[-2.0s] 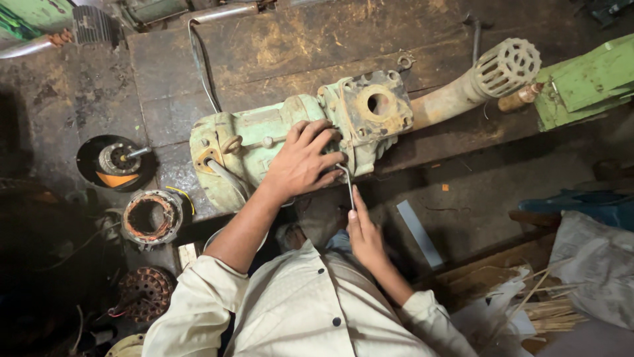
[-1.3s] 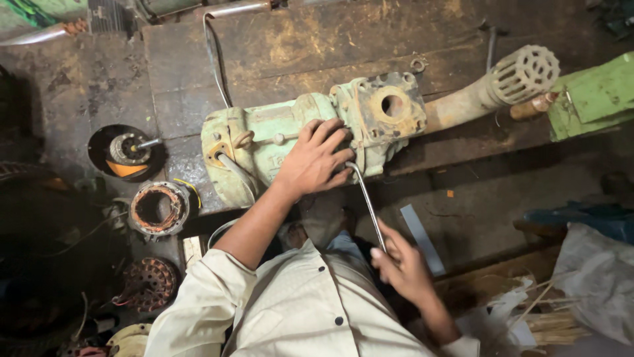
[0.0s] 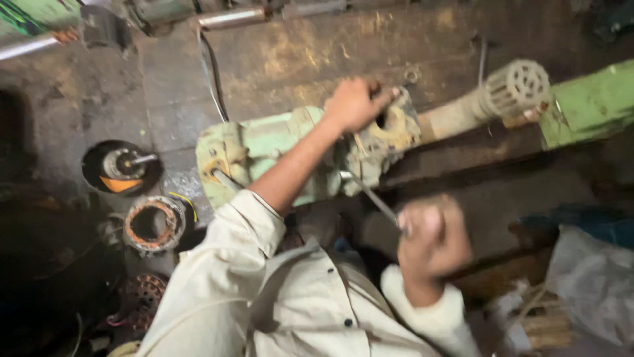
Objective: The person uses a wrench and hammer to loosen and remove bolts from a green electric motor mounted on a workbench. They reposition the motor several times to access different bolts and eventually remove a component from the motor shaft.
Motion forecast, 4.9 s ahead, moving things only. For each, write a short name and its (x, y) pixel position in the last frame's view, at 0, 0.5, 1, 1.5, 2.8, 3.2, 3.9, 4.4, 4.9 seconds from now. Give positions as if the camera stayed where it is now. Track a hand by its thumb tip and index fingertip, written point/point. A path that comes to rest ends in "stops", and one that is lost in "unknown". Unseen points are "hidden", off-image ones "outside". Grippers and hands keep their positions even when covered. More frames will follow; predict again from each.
silver ring wrench: (381, 205) (382, 192) (381, 200) (376, 219) (377, 219) (376, 221) (376, 216) (375, 221) (368, 220)
left hand: (397, 89)/(379, 98) (384, 73)/(372, 84) (344, 186)/(345, 165) (337, 173)/(345, 150) (341, 169)/(348, 159) (346, 157)/(350, 143) (401, 84)/(374, 85) (399, 82)/(374, 82) (394, 83)/(378, 89)
right hand: (430, 221)/(418, 227) (396, 197)/(400, 187) (383, 219)/(383, 204) (382, 250)/(384, 217) (380, 250)/(382, 218) (391, 245)/(387, 234) (430, 256)/(419, 268) (426, 246)/(420, 263) (397, 267)/(393, 273)

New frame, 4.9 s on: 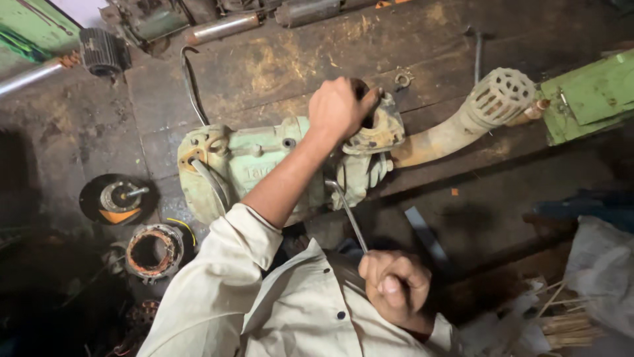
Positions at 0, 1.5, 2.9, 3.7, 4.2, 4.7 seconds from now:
green electric pump motor: (319, 159) (325, 157) (327, 161) (316, 169) (329, 164) (334, 144)
silver ring wrench: (359, 234) (377, 235) (358, 245) (368, 119) (330, 132) (355, 134)
grey power cable: (218, 193) (218, 193) (218, 193) (218, 193) (265, 250) (277, 239)
left hand: (380, 92)/(366, 98) (198, 206)/(189, 196) (219, 221)/(198, 204) (214, 233)/(213, 222) (275, 231)/(271, 227) (285, 226)/(274, 223)
right hand: (389, 282)/(387, 288) (368, 242)/(360, 242) (365, 231)/(358, 251) (351, 130)/(356, 120) (318, 148)/(333, 138) (331, 152)/(348, 144)

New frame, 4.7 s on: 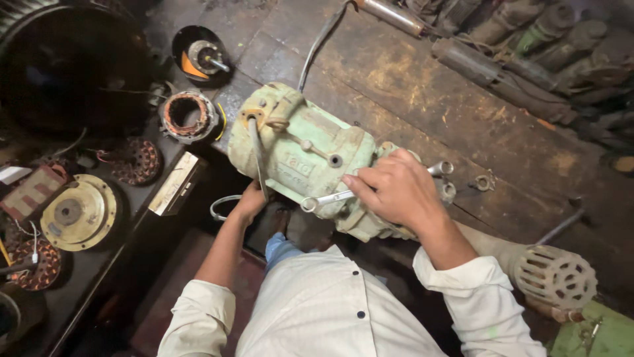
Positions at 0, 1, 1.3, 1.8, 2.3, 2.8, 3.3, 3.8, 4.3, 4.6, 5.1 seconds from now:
green electric pump motor: (355, 178) (355, 163) (362, 160) (363, 156) (356, 166) (368, 157) (378, 158) (377, 154) (357, 147) (357, 153) (358, 154)
silver ring wrench: (376, 187) (380, 177) (386, 169) (381, 182) (391, 169) (420, 142) (439, 127) (442, 130) (418, 139) (394, 156) (384, 203)
grey power cable: (253, 196) (253, 171) (259, 149) (263, 145) (267, 149) (272, 148) (264, 134) (239, 78) (254, 66) (270, 67) (270, 67)
left hand: (276, 188)/(273, 177) (273, 154)/(267, 154) (283, 138)/(277, 130) (295, 142)/(282, 140) (293, 139)/(287, 140) (296, 132)/(291, 131) (283, 113)/(278, 122) (256, 45)/(246, 55) (324, 29)/(312, 19) (314, 36)/(316, 25) (308, 50)/(311, 33)
right hand: (345, 182)/(366, 188) (354, 166)/(372, 172) (360, 155)/(376, 164) (359, 173)/(382, 152) (367, 164)/(388, 165) (399, 140)/(419, 145) (427, 131)/(440, 140) (430, 130)/(440, 142) (408, 132)/(421, 139) (378, 150)/(390, 155) (378, 199)/(389, 199)

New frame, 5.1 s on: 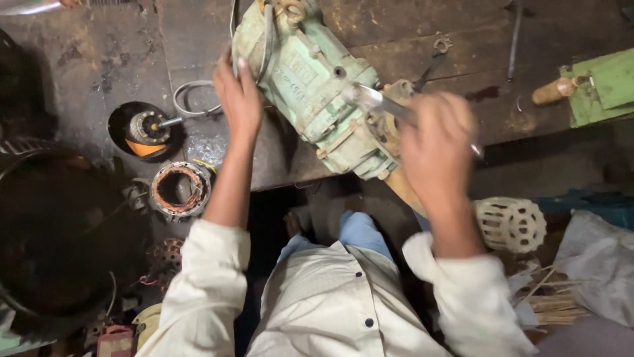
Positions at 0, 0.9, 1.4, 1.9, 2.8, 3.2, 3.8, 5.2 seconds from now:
green electric pump motor: (342, 111) (366, 138) (356, 133) (346, 133) (288, 118) (293, 135) (298, 134) (298, 134)
silver ring wrench: (416, 120) (514, 153) (393, 102) (369, 107) (419, 4) (396, 12) (427, 30) (410, 140)
left hand: (240, 62)/(228, 46) (526, 263)/(514, 226) (567, 236)/(550, 225) (499, 271)/(497, 262) (32, 291)/(79, 252) (80, 321)/(125, 294) (221, 333)/(209, 326) (342, 146)/(334, 146)
right hand: (407, 121)/(417, 113) (509, 160)/(511, 152) (375, 114)/(374, 97) (363, 115)/(362, 108) (415, 5)/outside (392, 1)/(386, 6) (391, 18)/(393, 6) (394, 142)/(395, 136)

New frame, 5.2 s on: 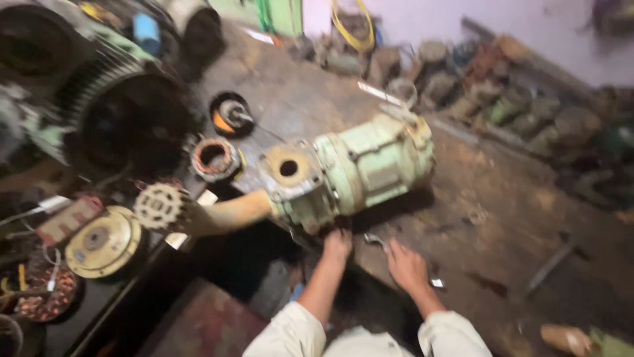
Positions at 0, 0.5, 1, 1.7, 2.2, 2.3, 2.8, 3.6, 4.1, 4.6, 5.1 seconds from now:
silver ring wrench: (401, 260) (402, 256) (402, 256) (401, 256) (401, 256) (402, 258) (402, 259) (400, 260) (360, 241) (352, 237) (350, 243)
left hand: (349, 223)/(345, 220) (345, 216)/(342, 196) (342, 214)/(338, 195) (335, 200)/(334, 192) (344, 209)/(342, 190) (339, 205)/(337, 192) (336, 203)/(333, 199) (336, 216)/(343, 214) (341, 228)/(339, 226) (344, 234)/(337, 221) (341, 232)/(340, 226)
right hand: (387, 250)/(392, 248) (385, 244)/(392, 242) (386, 247)/(391, 245) (384, 248)/(390, 246) (384, 247)/(391, 245) (384, 247)/(391, 245) (385, 247)/(391, 245) (381, 248)/(390, 246) (352, 234)/(351, 227) (347, 233)/(344, 218) (350, 243)/(349, 229)

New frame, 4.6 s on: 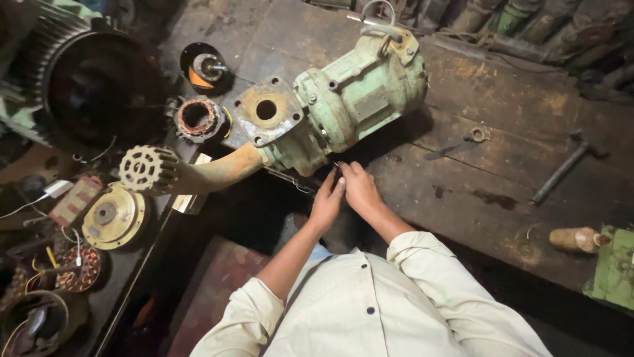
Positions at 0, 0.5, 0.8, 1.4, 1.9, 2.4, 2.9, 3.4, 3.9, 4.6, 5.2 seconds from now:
left hand: (342, 179)/(335, 167) (340, 177)/(339, 171) (342, 179)/(344, 179) (342, 180)/(338, 170) (344, 180)/(339, 167) (329, 173)/(333, 170) (331, 174)/(334, 175) (332, 180)/(329, 173) (334, 177)/(332, 168) (333, 179)/(335, 174) (342, 193)/(336, 174)
right hand: (346, 177)/(341, 162) (351, 187)/(348, 173) (353, 187)/(351, 174) (348, 180)/(348, 171) (352, 177)/(351, 163) (345, 180)/(346, 168) (341, 185)/(340, 171) (346, 184)/(340, 167) (339, 175)/(342, 158) (345, 194)/(344, 176) (349, 198)/(347, 184)

